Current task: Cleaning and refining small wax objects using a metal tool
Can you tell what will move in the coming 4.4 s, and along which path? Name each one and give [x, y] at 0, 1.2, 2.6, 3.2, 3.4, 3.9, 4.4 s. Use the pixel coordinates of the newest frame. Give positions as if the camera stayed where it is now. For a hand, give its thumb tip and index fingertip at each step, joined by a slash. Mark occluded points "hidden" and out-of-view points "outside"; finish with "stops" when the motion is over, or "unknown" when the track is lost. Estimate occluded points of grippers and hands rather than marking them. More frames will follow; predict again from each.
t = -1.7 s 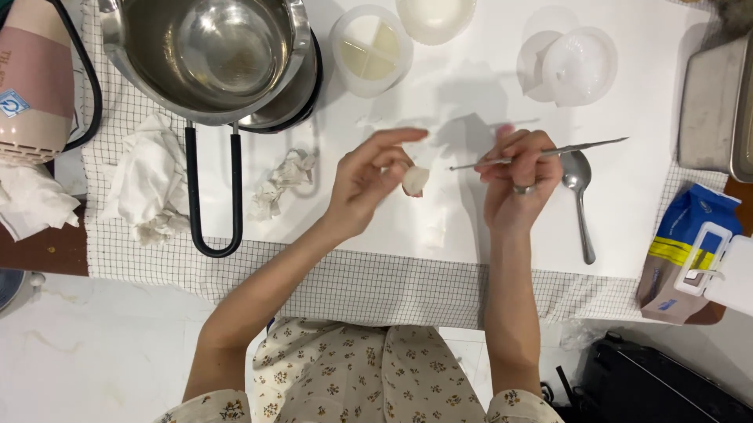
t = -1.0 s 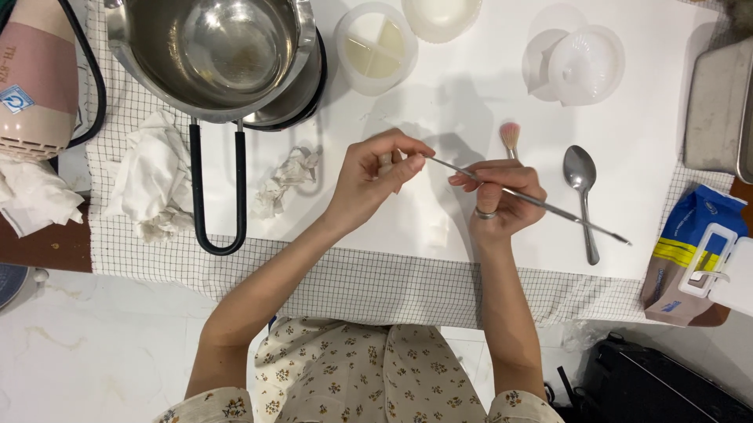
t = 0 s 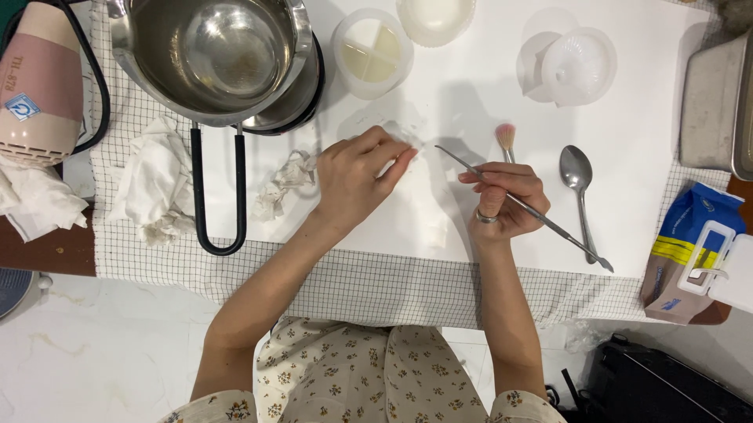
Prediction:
small white wax chess pawn: [387, 167] [405, 177] [393, 153] [400, 156] [399, 142] [396, 135] [401, 140]
thin metal sculpting tool: [525, 207] [479, 179] [479, 152] [469, 160] [467, 162] stops
left hand: [406, 149]/[404, 153] [425, 186]/[422, 161] [384, 143]/[405, 120] [412, 172]/[407, 138] [407, 163]/[409, 150] [395, 157]/[400, 139] [402, 149]/[403, 123]
right hand: [495, 189]/[487, 180] [467, 164]/[452, 158] [470, 147]/[469, 131] [465, 158]/[461, 144] [461, 161]/[458, 147] [459, 162]/[456, 150] [459, 161]/[453, 154]

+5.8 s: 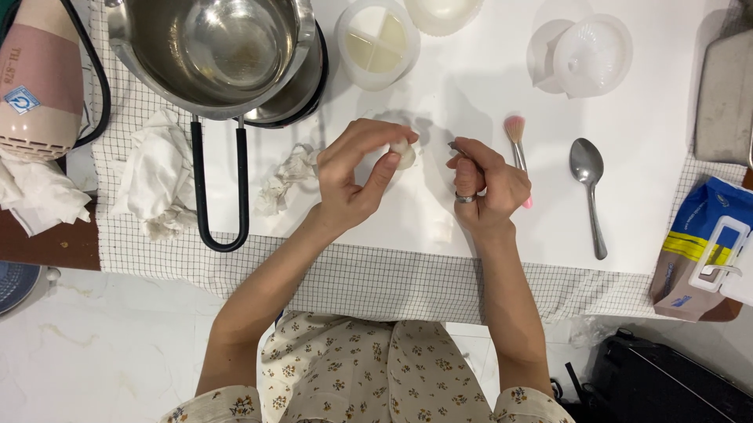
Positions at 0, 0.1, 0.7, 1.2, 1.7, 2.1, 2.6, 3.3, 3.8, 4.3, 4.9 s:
thin metal sculpting tool: [469, 161] [470, 161] [438, 193] [433, 201] [433, 201] [433, 202] [434, 202] [434, 203] [435, 204] [435, 204] [451, 201]
left hand: [396, 151]/[408, 132] [385, 141]/[390, 105] [404, 157]/[399, 97] [410, 159]/[410, 117] [413, 161]/[417, 124] [409, 161]/[418, 127] [415, 167]/[415, 128] [419, 171]/[411, 136] [420, 175]/[413, 141] [422, 180]/[413, 149] [411, 151]/[398, 103]
right hand: [466, 162]/[461, 145] [466, 161]/[460, 146] [438, 193]/[442, 156] [427, 197]/[427, 147] [427, 193]/[426, 148] [427, 194]/[425, 149] [429, 194]/[428, 152] [429, 195]/[427, 155] [430, 196]/[428, 158] [431, 196]/[429, 156] [461, 186]/[461, 136]

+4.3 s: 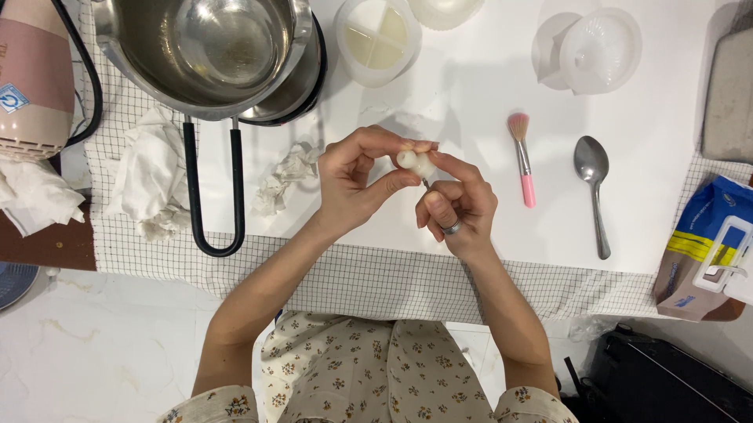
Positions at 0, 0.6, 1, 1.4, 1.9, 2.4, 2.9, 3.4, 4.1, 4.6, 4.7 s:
small white wax chess pawn: [415, 162] [412, 142] [413, 148] [414, 141] [407, 146] [419, 151] [415, 158] [414, 161] [416, 165] [417, 161] [416, 158]
thin metal sculpting tool: [438, 204] [454, 202] [444, 204] [436, 202] [438, 194] [439, 195] [439, 197] [441, 197] [443, 198] [445, 194] [447, 192]
left hand: [424, 181]/[415, 149] [414, 151]/[400, 102] [417, 155]/[419, 112] [422, 157]/[406, 126] [426, 163]/[417, 122] [427, 161]/[432, 123] [428, 170]/[432, 129] [431, 175]/[430, 138] [432, 181]/[429, 145] [430, 178]/[426, 137] [430, 173]/[426, 135]
right hand: [434, 196]/[432, 155] [464, 187]/[465, 135] [445, 185]/[443, 139] [433, 192]/[427, 152] [433, 187]/[428, 148] [434, 188]/[431, 145] [434, 193]/[429, 152] [435, 193]/[428, 155] [437, 191]/[430, 159] [434, 185]/[430, 162] [437, 184]/[431, 162]

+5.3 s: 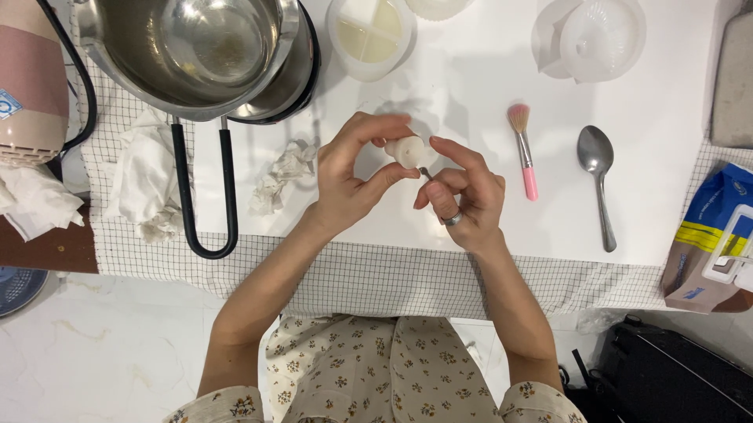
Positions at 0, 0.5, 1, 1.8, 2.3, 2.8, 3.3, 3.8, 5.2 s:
small white wax chess pawn: [407, 150] [410, 163] [413, 163] [412, 165] [414, 169] stops
thin metal sculpting tool: [440, 192] [447, 189] [457, 180] [451, 190] [453, 192] [455, 191] [456, 190] [452, 195] [459, 187]
left hand: [420, 167]/[405, 117] [416, 164]/[416, 151] [421, 169]/[418, 147] [420, 173]/[419, 143] [420, 175]/[422, 146] [422, 180]/[421, 149] [421, 181]/[423, 148] [420, 177]/[421, 147] [421, 185]/[429, 152]
right hand: [433, 184]/[433, 140] [437, 183]/[426, 149] [443, 172]/[432, 152] [439, 186]/[428, 151] [439, 186]/[427, 155] [443, 186]/[428, 161] [442, 186]/[428, 162] [440, 191]/[427, 160] [446, 183]/[435, 162]

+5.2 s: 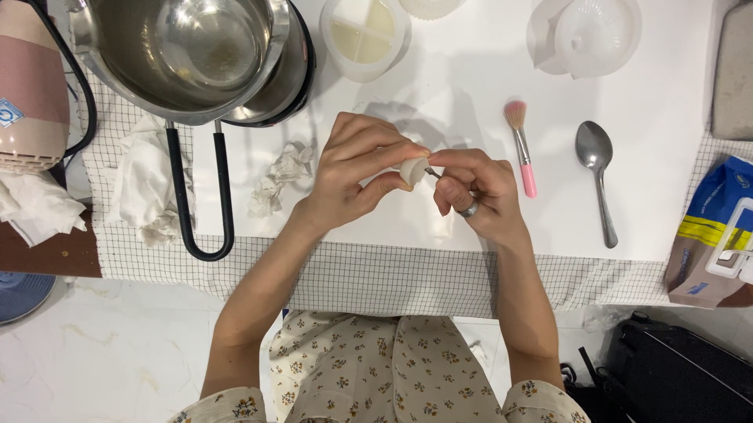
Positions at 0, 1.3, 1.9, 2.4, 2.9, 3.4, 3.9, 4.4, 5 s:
left hand: [415, 184]/[423, 151] [406, 179]/[411, 155] [408, 183]/[418, 156] [410, 182]/[422, 158] [402, 175]/[419, 157] [396, 169]/[407, 160] [395, 166]/[408, 163] [395, 164]/[409, 163] [394, 156]/[411, 160]

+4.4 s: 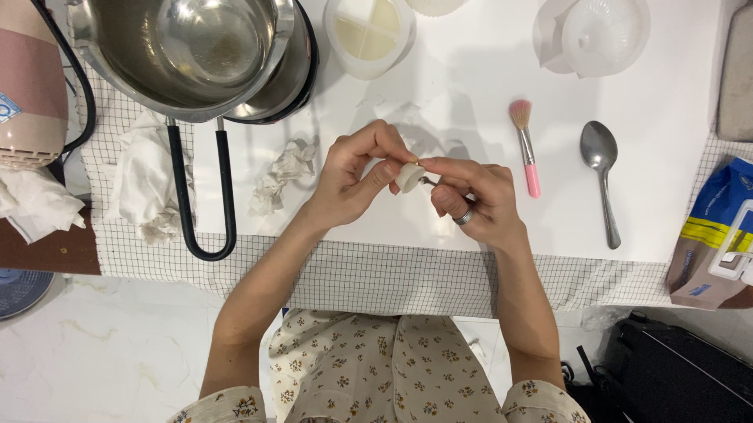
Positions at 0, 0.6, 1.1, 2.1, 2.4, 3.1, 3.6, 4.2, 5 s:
small white wax chess pawn: [408, 176] [408, 174] [405, 177] [401, 176] [399, 176] [393, 170] [395, 160] stops
thin metal sculpting tool: [452, 192] [452, 190] [452, 190] [449, 192] [447, 192] [448, 191] [432, 193] [431, 191] [433, 186]
left hand: [400, 164]/[414, 162] [398, 155]/[415, 160] [398, 155]/[410, 168] [399, 145]/[402, 171] [399, 143]/[399, 175] [391, 130]/[400, 167] [396, 132]/[396, 147] [397, 136]/[391, 152] [398, 132]/[389, 153]
right hand: [436, 189]/[423, 163] [436, 188]/[425, 162] [437, 186]/[423, 167] [430, 188]/[418, 165] [430, 187]/[415, 163] [432, 188]/[421, 153] [417, 189]/[407, 145] [416, 187]/[406, 149] [422, 182]/[411, 156]

